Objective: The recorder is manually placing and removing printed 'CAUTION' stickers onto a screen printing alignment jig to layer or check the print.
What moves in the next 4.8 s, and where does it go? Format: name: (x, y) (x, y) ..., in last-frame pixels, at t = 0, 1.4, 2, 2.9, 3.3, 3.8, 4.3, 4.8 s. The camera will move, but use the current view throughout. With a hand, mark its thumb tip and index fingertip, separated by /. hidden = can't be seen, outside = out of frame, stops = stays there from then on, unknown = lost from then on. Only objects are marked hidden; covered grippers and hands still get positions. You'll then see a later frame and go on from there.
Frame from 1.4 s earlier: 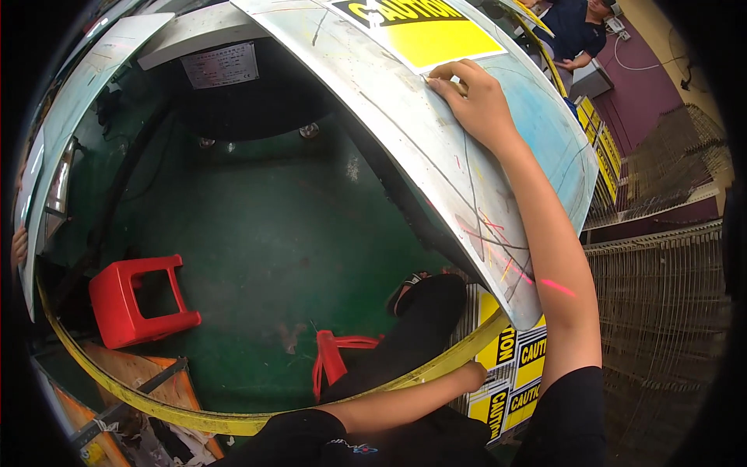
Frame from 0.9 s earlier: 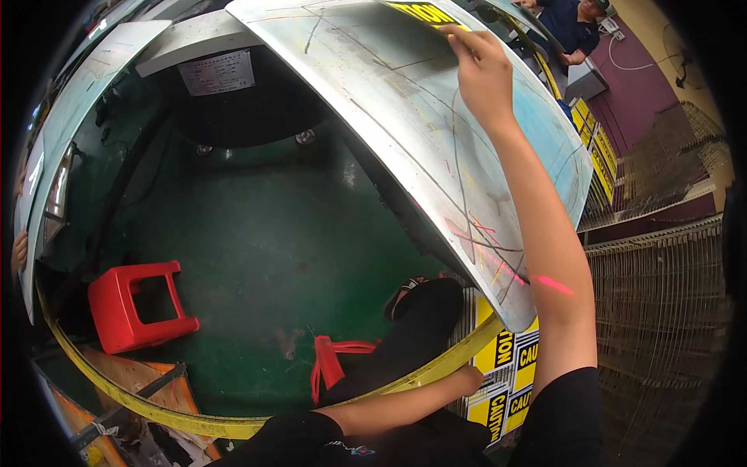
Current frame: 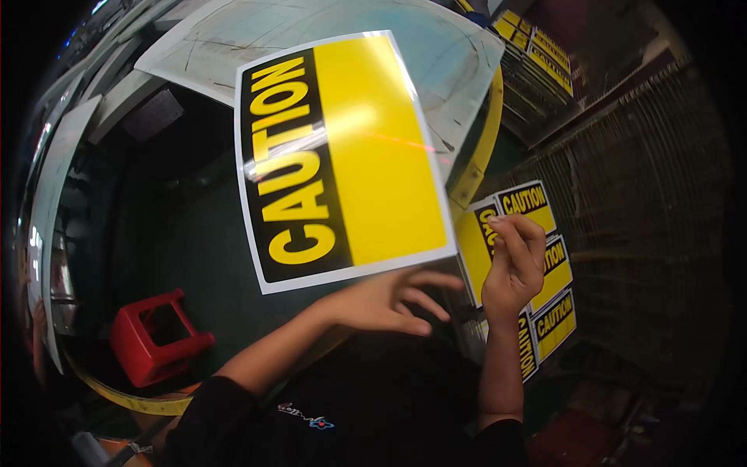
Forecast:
yellow CAUTION sign: (341, 158) (549, 289) (554, 325) (555, 329) (551, 329) (560, 323) stops
small wooden pick tool: (496, 229) (533, 378) (534, 373) (534, 372) (535, 374) (541, 360) (654, 279) (614, 317)
wire drying rack shelf: (619, 222) (619, 222) (619, 222) (619, 222) (619, 222) (619, 222) (643, 244) (598, 261)
left hand: (430, 334)/(449, 262) (520, 325)/(540, 298) (555, 345)/(548, 341) (556, 351)/(550, 348) (550, 348)/(542, 360) (510, 301)/(507, 304) (431, 281)/(428, 287) (446, 295)/(445, 297)
right hand: (496, 232)/(493, 217) (538, 379)/(539, 376) (539, 376)/(540, 372) (539, 375)/(538, 370) (540, 377)/(540, 372) (551, 364)/(551, 359) (657, 274)/(658, 272) (615, 311)/(614, 313)

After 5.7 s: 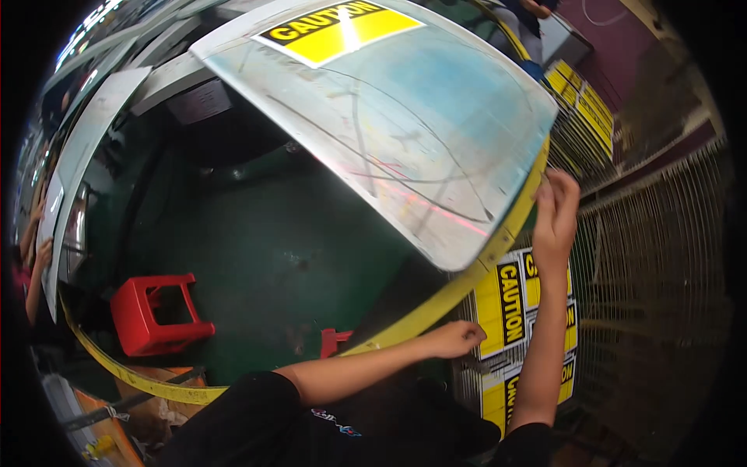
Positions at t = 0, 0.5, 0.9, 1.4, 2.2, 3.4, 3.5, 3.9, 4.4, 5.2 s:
yellow CAUTION sign: (338, 29) (338, 29) (333, 32) outside (463, 230) (519, 311) (500, 303) (471, 281) (489, 300) (490, 301)
small wooden pick tool: (546, 183) (346, 71) (341, 67) outside (537, 357) (452, 351) (450, 354) (449, 353) (478, 360) (478, 359)
left hand: (480, 336)/(480, 336) (486, 340)/(484, 341) (487, 339)/(486, 340) (486, 338)/(486, 336) (441, 345)/(436, 316) (520, 274)/(520, 284) (509, 264)/(506, 273) (492, 241)/(480, 239) (492, 248)/(486, 245) (486, 258)/(484, 251)
right hand: (541, 192)/(540, 180) (340, 73)/(344, 72) (333, 69)/(335, 66) outside (526, 355)/(532, 347) (454, 351)/(451, 343) (451, 353)/(449, 346) (450, 354)/(447, 348) (474, 356)/(479, 355) (479, 354)/(480, 353)

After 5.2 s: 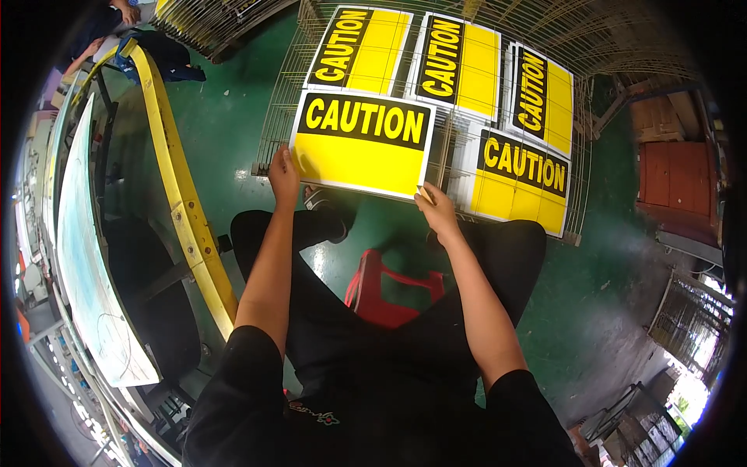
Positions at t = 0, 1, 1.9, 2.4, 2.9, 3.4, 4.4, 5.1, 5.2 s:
yellow CAUTION sign: hidden hidden (80, 267) (80, 267) (80, 267) (80, 267) (71, 281) (61, 291) (87, 290)
small wooden pick tool: (425, 195) (422, 196) (434, 188) (433, 189) (105, 343) (97, 334) (70, 328) (60, 338) (75, 332)
left hand: (286, 149)/(284, 143) (281, 150)/(283, 143) (264, 191)/(272, 181) (264, 308)/(282, 282) (258, 312)/(276, 283) (259, 307)/(278, 277) (258, 302)/(279, 272) (242, 325)/(254, 299) (223, 355)/(219, 329)
right hand: (415, 195)/(422, 184) (413, 197)/(420, 184) (419, 184)/(427, 174) (428, 168)/(422, 154) (109, 343)/(101, 343) (99, 338)/(99, 335) (72, 334)/(72, 334) (60, 336)/(59, 341) (76, 329)/(73, 336)

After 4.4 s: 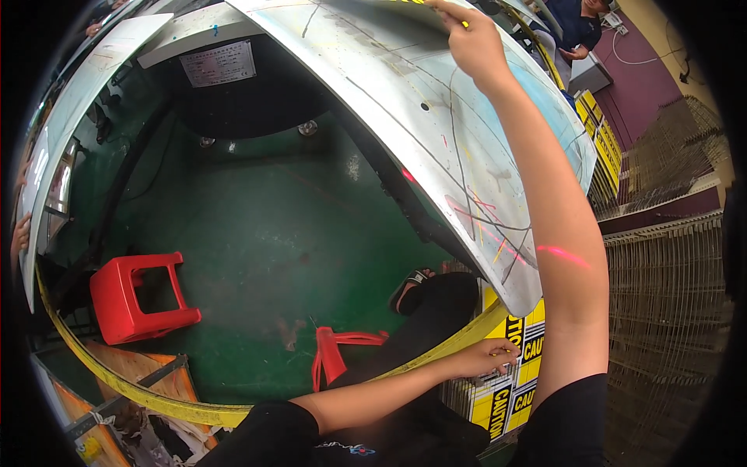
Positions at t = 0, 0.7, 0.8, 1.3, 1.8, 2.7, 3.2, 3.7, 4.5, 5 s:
yellow CAUTION sign: (418, 2) (479, 23) (472, 79) (514, 269) (570, 302) (550, 296) (549, 298) stops
yellow CAUTION sign: hidden hidden hidden hidden hidden hidden hidden (621, 145) (621, 145) (406, 21)
small wooden pick tool: (453, 16) (565, 94) (578, 178) (563, 387) (535, 389) (501, 379) (502, 380) (497, 374) (543, 179) (432, 69)
left hand: (514, 354)/(517, 354) (513, 354)/(516, 352) (513, 357)/(517, 344) (522, 357)/(515, 344) (567, 351)/(566, 338) (541, 302)/(537, 304) (543, 294)/(527, 292) (506, 327)/(497, 333) (514, 321)/(519, 329) (518, 319)/(525, 329)
right hand: (443, 12)/(432, 3) (571, 106)/(558, 79) (579, 188)/(573, 162) (552, 390)/(564, 383) (535, 388)/(542, 379) (503, 380)/(505, 373) (503, 379)/(506, 372) (502, 372)/(504, 365) (530, 182)/(528, 164) (424, 70)/(417, 63)

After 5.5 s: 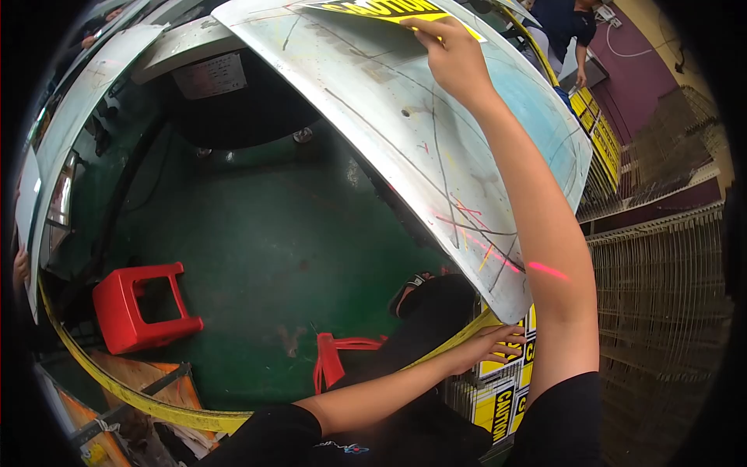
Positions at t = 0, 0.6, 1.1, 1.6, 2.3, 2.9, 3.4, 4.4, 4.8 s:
yellow CAUTION sign: (391, 12) (481, 23) (499, 246) (574, 321) (552, 357) stops
small wooden pick tool: (425, 33) (559, 65) (557, 366) (550, 397) (513, 404) (511, 402) (512, 402) (509, 403) (558, 349)
left hand: (512, 323)/(522, 331) (515, 327)/(522, 333) (505, 382)/(508, 347) (553, 371)/(556, 349) (544, 375)/(544, 376) (542, 372)/(541, 374) (536, 367)/(533, 368) (480, 380)/(471, 377) (506, 352)/(489, 365)
right hand: (418, 32)/(405, 22) (564, 69)/(552, 52) (547, 368)/(558, 357) (541, 398)/(555, 393) (514, 405)/(518, 400) (512, 402)/(517, 397) (513, 401)/(517, 397) (514, 399)/(518, 396) (554, 346)/(560, 337)

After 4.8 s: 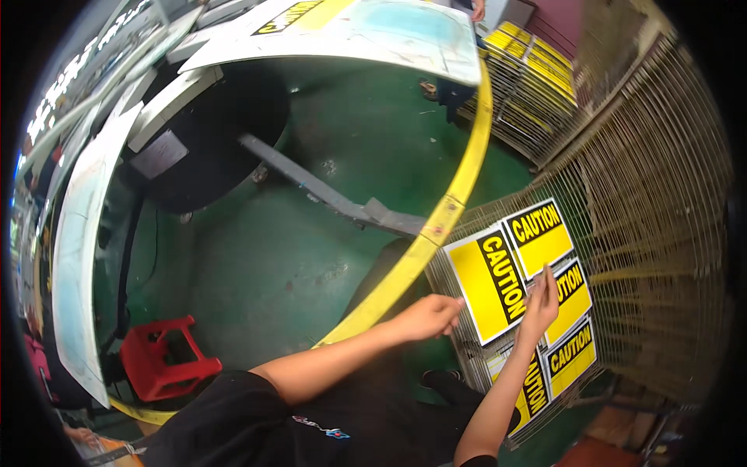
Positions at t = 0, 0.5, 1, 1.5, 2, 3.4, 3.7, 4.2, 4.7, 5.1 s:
yellow CAUTION sign: (303, 14) (303, 14) (285, 52) (322, 74) (369, 107) (539, 346) (505, 374) (494, 372) stops
small wooden pick tool: (546, 284) (273, 100) (255, 90) (320, 102) (437, 140) (485, 354) (475, 353) (470, 357) hidden hidden
left hand: (463, 302)/(452, 324) (466, 349)/(461, 350) (469, 358)/(470, 357) (463, 361)/(466, 357) (483, 324)/(488, 290) (558, 355)/(556, 360) (531, 355)/(529, 361) (510, 345)/(507, 349) (514, 356)/(510, 352) (514, 356)/(511, 349)
right hand: (537, 282)/(543, 270) (270, 105)/(263, 100) (250, 93)/(247, 90) (239, 20)/(237, 17) (440, 144)/(424, 128) (486, 356)/(486, 348) (471, 357)/(470, 349) (467, 360)/(466, 353) stops

